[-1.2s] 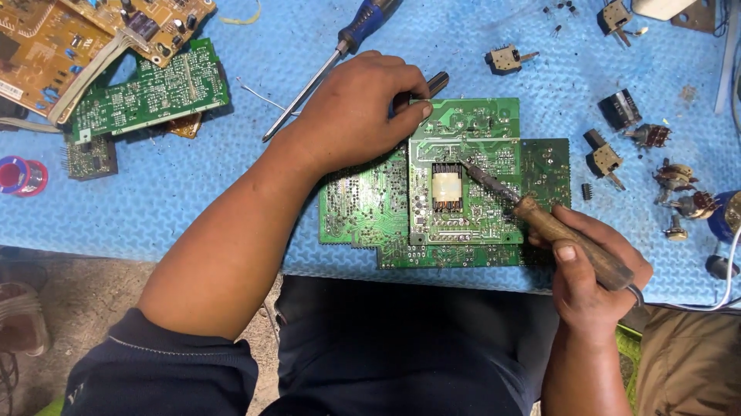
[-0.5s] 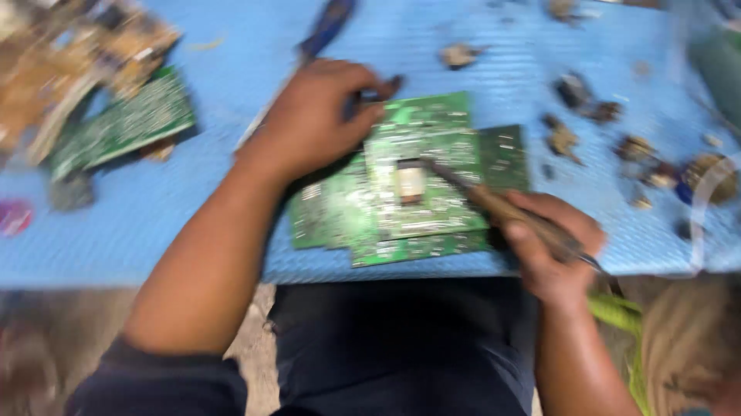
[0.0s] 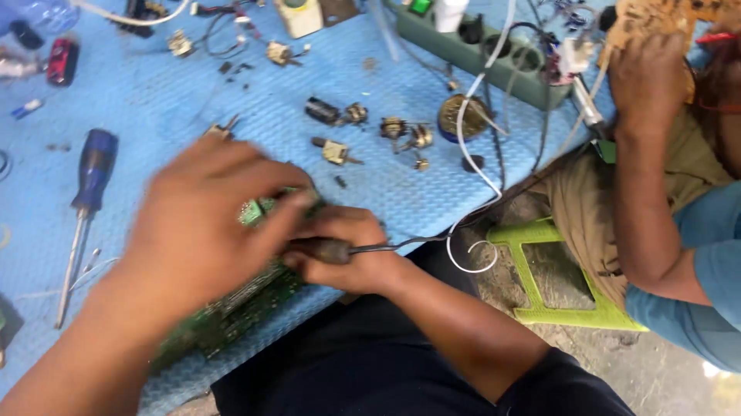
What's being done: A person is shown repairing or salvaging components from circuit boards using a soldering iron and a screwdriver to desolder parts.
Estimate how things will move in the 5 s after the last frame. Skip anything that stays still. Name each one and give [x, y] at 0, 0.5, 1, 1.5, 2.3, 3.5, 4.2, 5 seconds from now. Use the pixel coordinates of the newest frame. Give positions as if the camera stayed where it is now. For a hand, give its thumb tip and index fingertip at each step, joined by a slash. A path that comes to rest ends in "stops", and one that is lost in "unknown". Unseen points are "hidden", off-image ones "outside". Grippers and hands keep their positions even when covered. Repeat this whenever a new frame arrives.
soldering iron with wooden handle: [303, 247] [238, 236] [220, 224] [321, 217] [269, 198] [290, 204] stops
left hand: [307, 198]/[304, 188] [603, 143]/[590, 145] [590, 122]/[611, 112] [427, 12]/[418, 11] outside outside outside outside
right hand: [293, 259]/[299, 242] [606, 73]/[610, 77] [547, 67]/[555, 73] [279, 215]/[278, 196] [279, 206]/[279, 178] [300, 214]/[299, 182] stops

